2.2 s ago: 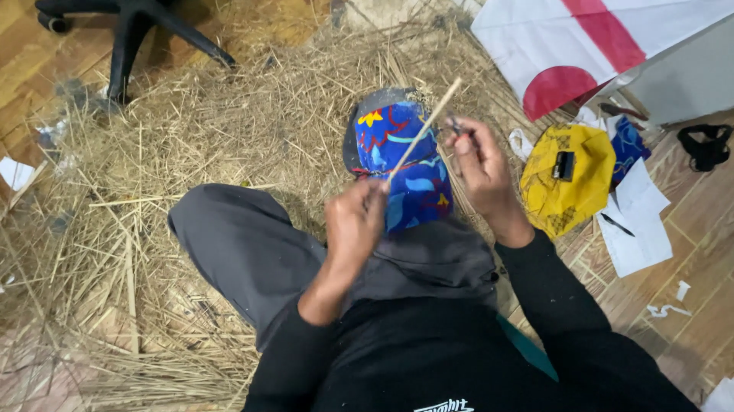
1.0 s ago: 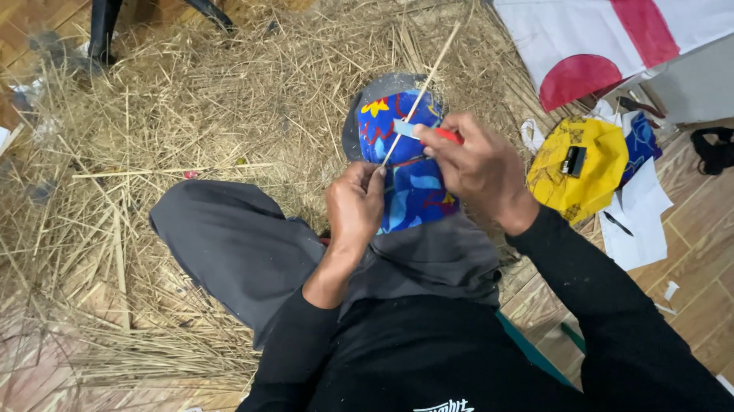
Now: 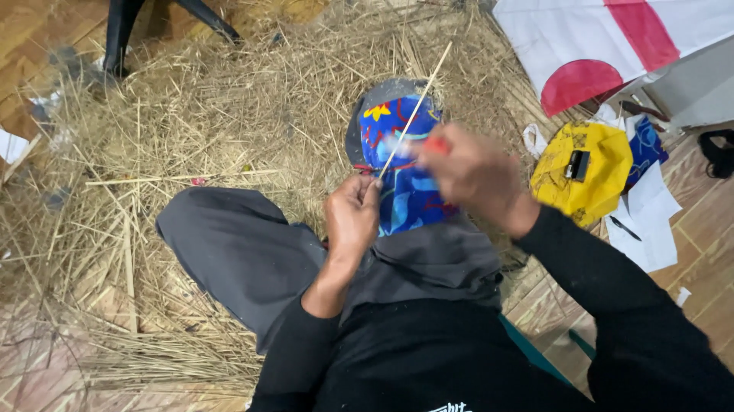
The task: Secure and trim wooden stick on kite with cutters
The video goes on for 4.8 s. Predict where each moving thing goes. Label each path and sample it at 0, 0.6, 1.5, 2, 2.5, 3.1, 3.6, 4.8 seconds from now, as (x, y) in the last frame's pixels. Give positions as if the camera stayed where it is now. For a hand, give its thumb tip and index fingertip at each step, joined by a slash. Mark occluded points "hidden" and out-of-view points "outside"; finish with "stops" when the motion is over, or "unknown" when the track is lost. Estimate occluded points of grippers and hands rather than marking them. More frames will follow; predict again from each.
thin bamboo stick: (378, 177) (382, 164) (378, 176) (373, 181) (371, 180) (363, 183) (352, 182) (383, 200)
red utility knife: (436, 147) (431, 140) (444, 120) (456, 106) (436, 138) (453, 107) (514, 47) (433, 163)
left hand: (376, 183)/(378, 185) (379, 170)/(382, 172) (374, 182)/(378, 183) (370, 187)/(372, 188) (367, 187)/(370, 188) (357, 193)/(361, 193) (349, 187)/(354, 195) (386, 207)/(384, 199)
right hand: (422, 152)/(415, 150) (419, 152)/(405, 139) (427, 134)/(415, 122) (444, 121)/(434, 109) (416, 149)/(408, 139) (436, 112)/(445, 108) (512, 49)/(509, 35) (411, 162)/(413, 161)

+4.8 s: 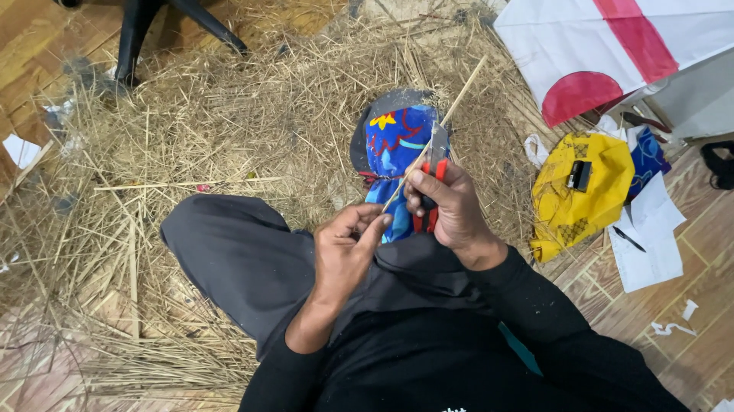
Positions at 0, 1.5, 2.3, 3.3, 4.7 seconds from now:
thin bamboo stick: (384, 211) (379, 178) (377, 177) (347, 213) (346, 215)
red utility knife: (434, 175) (435, 165) (447, 135) (428, 152) (441, 133)
left hand: (387, 217)/(385, 210) (380, 182)/(384, 187) (373, 184)/(377, 188) (366, 184)/(368, 189) (371, 185)/(368, 189)
right hand: (412, 174)/(414, 173) (421, 175)/(411, 168) (422, 139)/(427, 130) (415, 159)/(403, 149) (428, 137)/(419, 120)

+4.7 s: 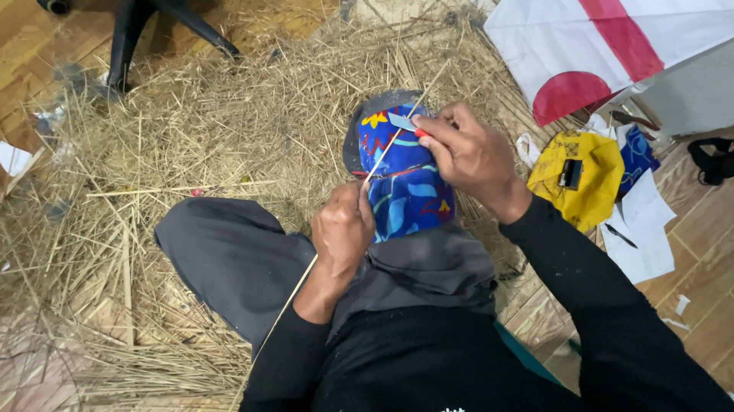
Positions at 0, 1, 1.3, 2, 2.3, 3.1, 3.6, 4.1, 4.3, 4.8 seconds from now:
thin bamboo stick: (342, 217) (362, 193) (362, 190) (359, 191) (359, 192) (356, 190) (357, 191) (350, 190) (369, 182) (371, 193)
red utility knife: (434, 135) (444, 126) (420, 149) (446, 108) (458, 90) (420, 141) (446, 104) (487, 64) (444, 130) (466, 96)
left hand: (365, 188)/(363, 191) (362, 192)/(367, 200) (363, 190)/(369, 196) (361, 188)/(364, 202) (360, 189)/(365, 202) (357, 191)/(363, 199) (358, 187)/(361, 204) (352, 192)/(360, 199) (368, 182)/(375, 187) (370, 196)/(376, 203)
right hand: (421, 139)/(411, 122) (435, 125)/(428, 109) (409, 156)/(405, 146) (447, 105)/(437, 89) (460, 86)/(455, 73) (412, 147)/(398, 130) (446, 100)/(437, 83) (482, 69)/(480, 54) (411, 137)/(414, 118) (442, 90)/(447, 97)

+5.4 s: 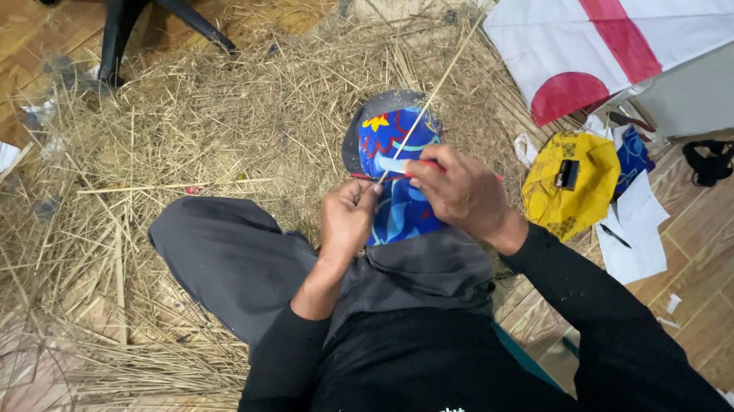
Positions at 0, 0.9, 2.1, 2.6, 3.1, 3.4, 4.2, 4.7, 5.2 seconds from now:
thin bamboo stick: (378, 183) (367, 193) (364, 196) stops
red utility knife: (434, 169) (427, 171) (421, 175) (488, 73) (424, 166) (427, 152) (425, 157) (428, 143) (420, 168)
left hand: (377, 189)/(382, 193) (366, 196)/(370, 200) (364, 199)/(368, 202) (360, 202)/(363, 212) (360, 202)/(366, 206) (356, 203)/(362, 210) (353, 204)/(356, 207) (353, 202)/(358, 202) (361, 199)/(366, 204)
right hand: (416, 172)/(411, 162) (402, 183)/(400, 173) (397, 185)/(398, 180) (484, 71)/(485, 57) (395, 175)/(412, 177) (405, 161)/(417, 158) (401, 163)/(416, 166) (406, 142)/(419, 141) (395, 181)/(398, 173)

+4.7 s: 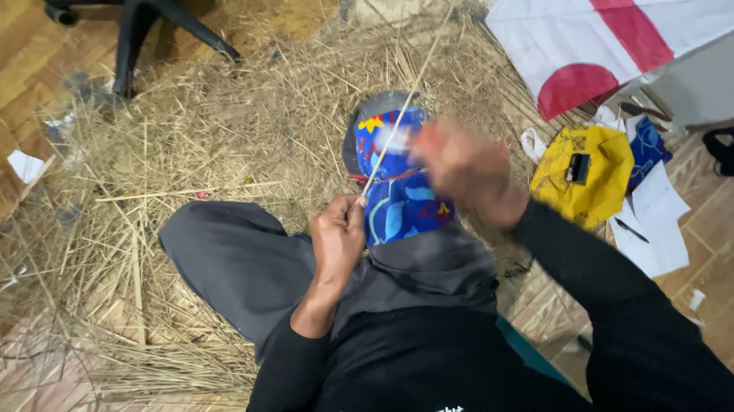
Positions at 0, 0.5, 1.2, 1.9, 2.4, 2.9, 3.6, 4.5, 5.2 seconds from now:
thin bamboo stick: (362, 197) (367, 199) (365, 199) (360, 199) (395, 207) (444, 177) (450, 168) (412, 184) (435, 156)
red utility knife: (430, 142) (422, 168) (430, 141) (469, 137) (441, 194) (452, 197) (459, 187) (412, 225) (461, 174)
left hand: (358, 203)/(363, 203) (365, 200)/(371, 205) (364, 199)/(370, 206) (357, 206)/(362, 202) (378, 233)/(378, 226) (396, 234)/(393, 227) (378, 246)/(380, 242) (357, 218)/(354, 216) (344, 206)/(335, 184)
right hand: (408, 141)/(421, 140) (398, 181)/(400, 173) (405, 154)/(418, 150) (445, 130)/(444, 123) (420, 191)/(414, 188) (434, 191)/(424, 190) (438, 181)/(432, 179) (391, 208)/(383, 196) (431, 156)/(430, 151)

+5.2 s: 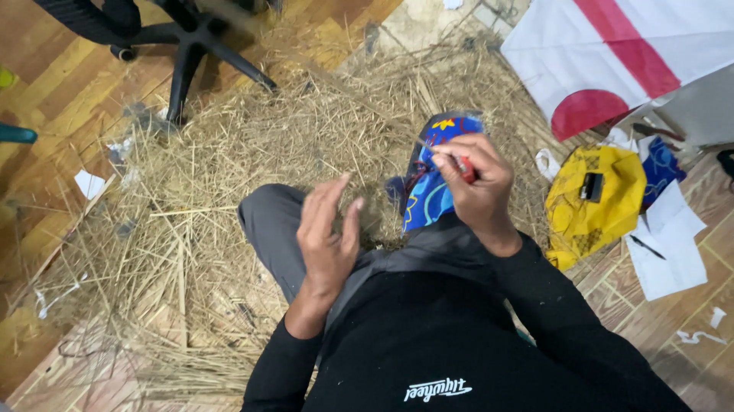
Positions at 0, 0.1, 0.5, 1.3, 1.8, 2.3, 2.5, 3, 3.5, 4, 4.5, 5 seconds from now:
thin bamboo stick: (440, 152) (447, 142) (437, 137) (465, 137) (477, 138) (438, 147) (429, 155) (425, 160) (425, 160) (422, 162) (418, 165) (416, 167)
red utility knife: (464, 168) (486, 160) (472, 146) (471, 165) (514, 138) (467, 159) (464, 164) (465, 165) (466, 166) (461, 169) (466, 160) (467, 161)
left hand: (357, 198)/(350, 177) (375, 198)/(369, 174) (429, 188)/(418, 158) (413, 191)/(418, 190) (403, 206)/(404, 202) (416, 176)/(416, 180) (417, 172)/(418, 174) (420, 168)/(421, 173) (417, 169)/(418, 175) (416, 171)/(417, 176) (411, 176)/(412, 181) (401, 188)/(401, 193)
right hand: (437, 153)/(436, 148) (450, 143)/(452, 138) (430, 141)/(425, 139) (454, 148)/(447, 147) (503, 117)/(496, 116) (461, 158)/(462, 143) (450, 168)/(447, 155) (444, 165)/(440, 153) (444, 163)/(443, 150) (435, 171)/(434, 157) (442, 163)/(440, 149) (442, 161)/(441, 146)

